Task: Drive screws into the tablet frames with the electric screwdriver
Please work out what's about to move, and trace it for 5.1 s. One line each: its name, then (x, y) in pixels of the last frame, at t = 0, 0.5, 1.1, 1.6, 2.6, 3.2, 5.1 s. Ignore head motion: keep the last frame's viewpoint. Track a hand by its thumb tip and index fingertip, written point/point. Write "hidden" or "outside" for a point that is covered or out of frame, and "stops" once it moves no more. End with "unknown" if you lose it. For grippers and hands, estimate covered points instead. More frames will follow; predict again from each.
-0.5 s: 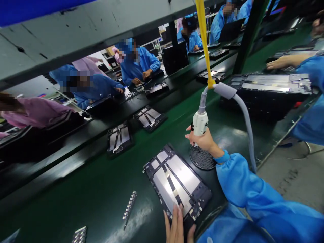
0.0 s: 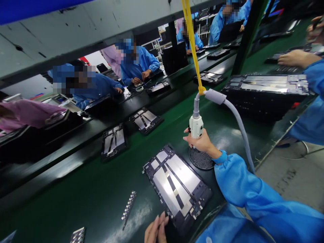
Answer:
white electric screwdriver: (196, 129) (196, 130) (176, 148) (142, 168) (142, 168) (143, 175) (199, 128)
right hand: (184, 137)/(185, 133) (184, 138)/(185, 131) (154, 169)/(153, 154) (126, 189)/(127, 175) (128, 190)/(128, 177) (127, 195)/(131, 187) (182, 137)/(183, 130)

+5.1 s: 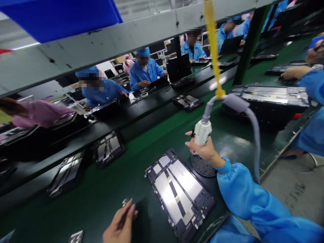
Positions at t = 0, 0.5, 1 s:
white electric screwdriver: (202, 134) (143, 165) (141, 167)
left hand: (137, 204)/(132, 200) (130, 198)/(131, 198) (123, 201)/(126, 193)
right hand: (185, 143)/(186, 136) (129, 186)/(129, 174) (127, 187)/(128, 178)

